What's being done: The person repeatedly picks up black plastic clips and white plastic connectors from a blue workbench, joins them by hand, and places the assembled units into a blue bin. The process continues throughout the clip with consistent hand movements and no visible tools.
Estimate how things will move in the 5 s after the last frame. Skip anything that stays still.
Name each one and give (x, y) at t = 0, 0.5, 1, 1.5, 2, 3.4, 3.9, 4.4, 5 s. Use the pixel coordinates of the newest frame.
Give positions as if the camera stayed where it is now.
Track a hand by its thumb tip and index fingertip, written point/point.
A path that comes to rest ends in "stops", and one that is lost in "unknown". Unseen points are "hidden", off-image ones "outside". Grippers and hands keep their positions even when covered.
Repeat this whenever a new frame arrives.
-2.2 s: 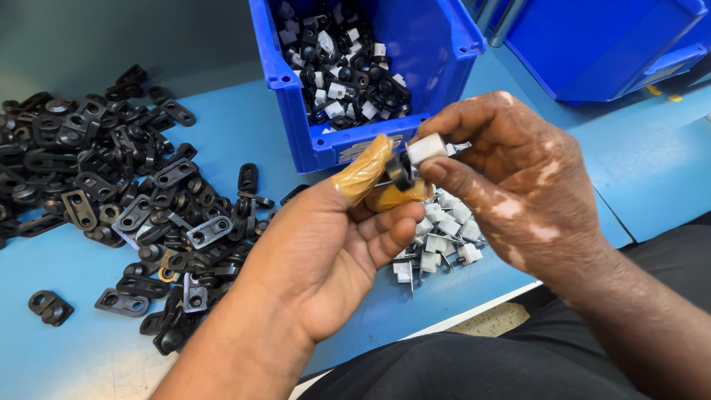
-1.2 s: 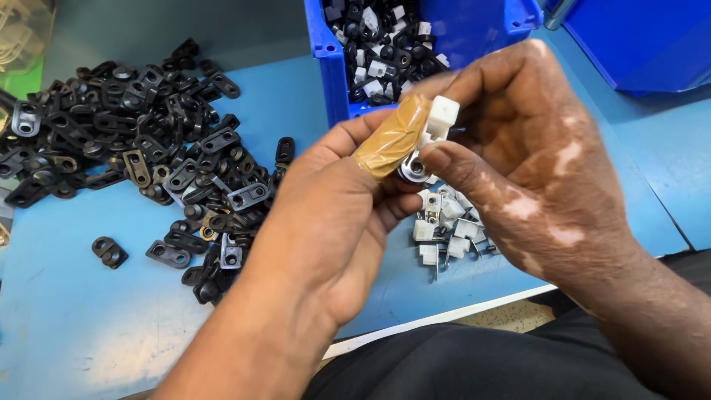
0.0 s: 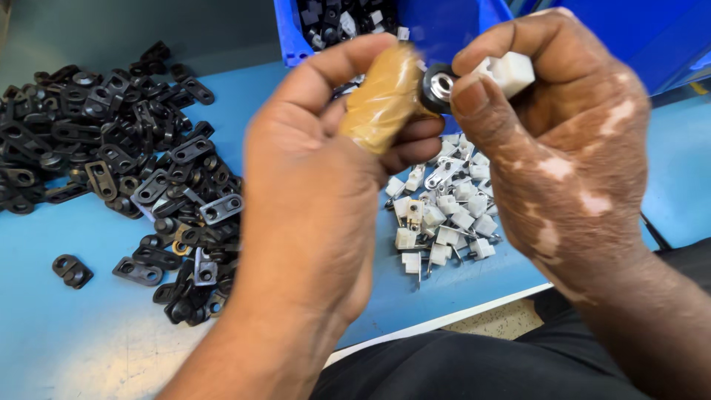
black plastic clip: (433, 89) (412, 110) (392, 131) (405, 123) (364, 128) hidden hidden hidden hidden
white connector with metal tab: (500, 76) (429, 130) (413, 153) (402, 160) (384, 126) hidden hidden hidden hidden
black plastic clip: hidden hidden hidden hidden hidden (364, 130) (403, 130) (413, 142) (381, 57)
white connector with metal tab: hidden hidden hidden hidden hidden (404, 122) (417, 79) (420, 89) (420, 48)
left hand: (420, 57)/(409, 21) (393, 106)/(379, 48) (367, 118)/(369, 95) (377, 152)/(373, 113) (295, 154)/(273, 147) (339, 119)/(380, 141) (399, 107)/(391, 52) (373, 106)/(391, 99) (386, 96)/(379, 28)
right hand: (478, 103)/(479, 81) (404, 140)/(421, 108) (400, 192)/(433, 138) (375, 195)/(420, 130) (412, 175)/(419, 122) (412, 143)/(415, 103) (418, 100)/(424, 67) (415, 106)/(408, 60) (423, 92)/(427, 35)

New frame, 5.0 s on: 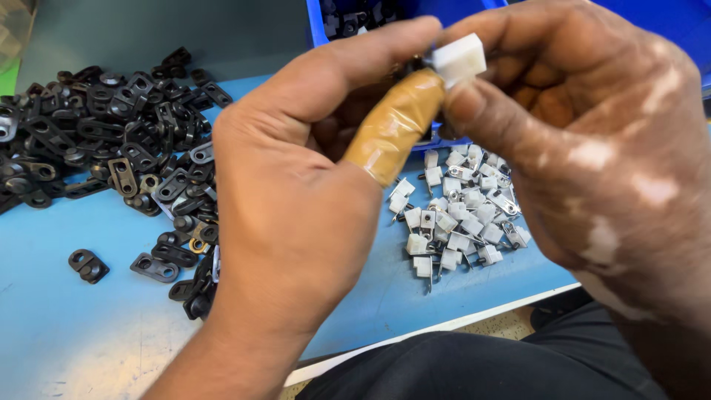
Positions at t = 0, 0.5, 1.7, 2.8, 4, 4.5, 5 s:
black plastic clip: (420, 67) (417, 156) hidden (408, 118) hidden hidden hidden
white connector with metal tab: (458, 60) (453, 105) (427, 136) (407, 156) hidden hidden hidden
black plastic clip: hidden hidden hidden hidden (339, 188) (363, 173) (366, 159)
white connector with metal tab: hidden hidden hidden hidden (373, 197) (388, 148) (395, 145)
left hand: (425, 104)/(421, 40) (418, 75)/(408, 28) (374, 144)/(352, 96) (381, 115)/(359, 84) (326, 178)/(325, 171) (330, 152)/(358, 169) (344, 143)/(380, 168)
right hand: (460, 101)/(463, 47) (431, 131)/(494, 66) (404, 156)/(415, 117) (383, 199)/(438, 131) (371, 209)/(363, 188) (390, 159)/(390, 116) (402, 161)/(402, 130)

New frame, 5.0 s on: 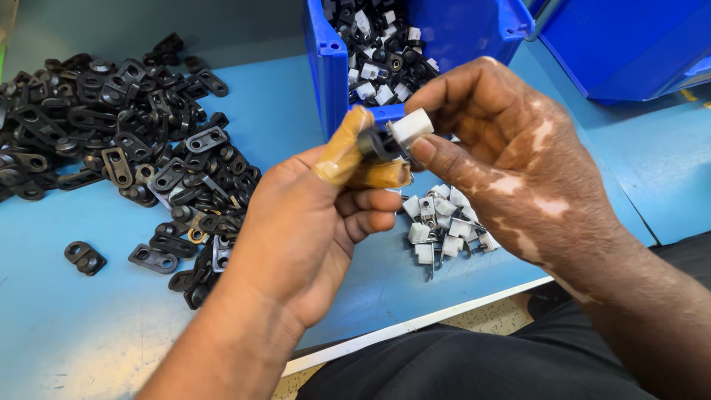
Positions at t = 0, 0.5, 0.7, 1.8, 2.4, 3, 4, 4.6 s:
black plastic clip: (378, 144) (442, 134) (419, 126) (450, 95) (442, 72) (463, 76) hidden hidden
white connector with metal tab: (410, 129) (444, 84) (440, 89) (522, 67) (491, 83) (459, 120) hidden hidden
black plastic clip: hidden hidden hidden hidden hidden hidden (364, 178) (394, 131)
white connector with metal tab: hidden hidden hidden hidden hidden hidden (395, 174) (425, 138)
left hand: (356, 127)/(392, 154) (424, 126)/(426, 73) (407, 123)/(403, 68) (416, 96)/(415, 66) (421, 93)/(407, 45) (418, 97)/(426, 16) (359, 196)/(358, 171) (371, 125)/(403, 142)
right hand: (417, 145)/(417, 114) (452, 98)/(441, 72) (444, 109)/(454, 61) (475, 94)/(493, 69) (454, 98)/(463, 64) (429, 167)/(497, 107) (388, 190)/(389, 170) (438, 154)/(437, 111)

